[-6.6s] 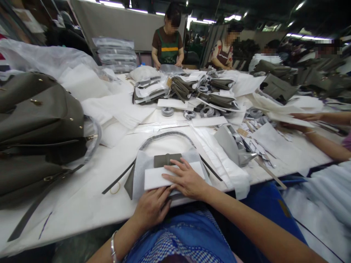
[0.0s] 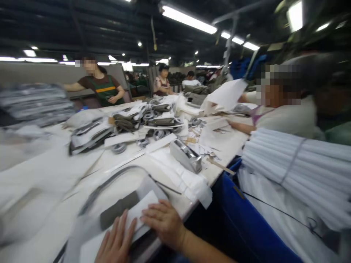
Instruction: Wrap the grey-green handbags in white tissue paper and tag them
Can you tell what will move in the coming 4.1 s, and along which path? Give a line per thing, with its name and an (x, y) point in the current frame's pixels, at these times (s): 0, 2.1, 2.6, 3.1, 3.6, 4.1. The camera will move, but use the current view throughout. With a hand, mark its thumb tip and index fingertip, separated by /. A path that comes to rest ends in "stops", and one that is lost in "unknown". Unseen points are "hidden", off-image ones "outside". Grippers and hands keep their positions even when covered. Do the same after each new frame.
grey-green handbag in tissue paper: (122, 219) hidden hidden (126, 213) (123, 222) (121, 224)
white tissue paper sheet: hidden (250, 162) (255, 172) (220, 123) (200, 139) (200, 139)
right hand: (150, 223)/(142, 220) (226, 158)/(228, 151) (229, 160)/(228, 161) (207, 134)/(205, 131) (165, 217)/(151, 210) (163, 219)/(149, 217)

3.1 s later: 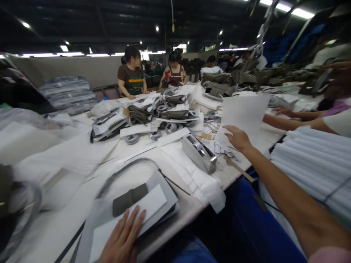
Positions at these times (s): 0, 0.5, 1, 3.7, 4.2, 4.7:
grey-green handbag in tissue paper: (132, 208) (128, 216) (126, 219) hidden hidden (105, 231)
white rectangular foam pad: (131, 220) (130, 221) (130, 225) hidden hidden (102, 230)
white tissue paper sheet: (242, 121) (212, 136) stops
narrow white tissue strip: hidden hidden hidden (198, 182) (195, 184) (183, 212)
left hand: (126, 242)/(142, 216) (128, 241)/(144, 215) (139, 237)/(150, 215) unknown
right hand: (224, 133)/(221, 129) (169, 220)/(155, 212) (168, 222)/(153, 219) (191, 182)/(187, 176) (190, 177)/(189, 176) (181, 194)/(178, 193)

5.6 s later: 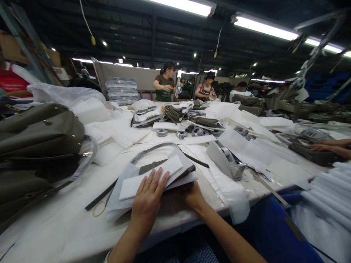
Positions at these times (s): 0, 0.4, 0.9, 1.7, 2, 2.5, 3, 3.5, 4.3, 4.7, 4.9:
grey-green handbag in tissue paper: (154, 179) (157, 184) (153, 190) (154, 190) (154, 190) (155, 191) (155, 191) (157, 190) (160, 190) stops
white rectangular foam pad: (152, 178) (159, 185) (158, 196) (157, 194) (157, 193) (157, 194) (158, 195) (159, 196) stops
narrow white tissue strip: (189, 197) (182, 176) (176, 158) (172, 152) (183, 162) (183, 191) (186, 197) (187, 201) (186, 194) stops
left hand: (156, 191)/(168, 174) (165, 198)/(177, 185) (172, 207)/(177, 192) (168, 207)/(177, 192) (167, 204)/(176, 190) (164, 206)/(179, 189) (172, 208)/(183, 197) (173, 209)/(182, 196) (178, 217)/(183, 193) (182, 208)/(188, 198) (181, 208)/(188, 199)
right hand: (176, 184)/(174, 180) (211, 183)/(207, 186) (164, 160)/(167, 157) (167, 147)/(169, 149) (181, 164)/(176, 164) (198, 205)/(180, 195) (167, 178)/(162, 171) (172, 178)/(173, 182) (191, 206)/(182, 195) (191, 216)/(184, 196) (191, 208)/(185, 194)

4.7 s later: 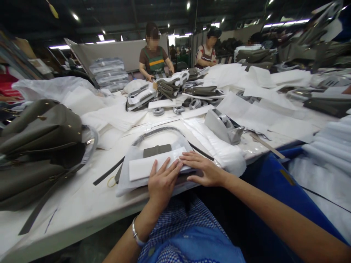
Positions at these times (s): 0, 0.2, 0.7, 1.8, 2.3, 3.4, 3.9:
narrow white tissue strip: (181, 159) (181, 160) (181, 158) (189, 201) (181, 159) stops
right hand: (187, 177)/(179, 162) (187, 171)/(180, 160) (196, 171)/(187, 163) (199, 211)/(186, 209) (190, 161)/(179, 159) (179, 143)/(176, 137) (227, 117)/(228, 123)

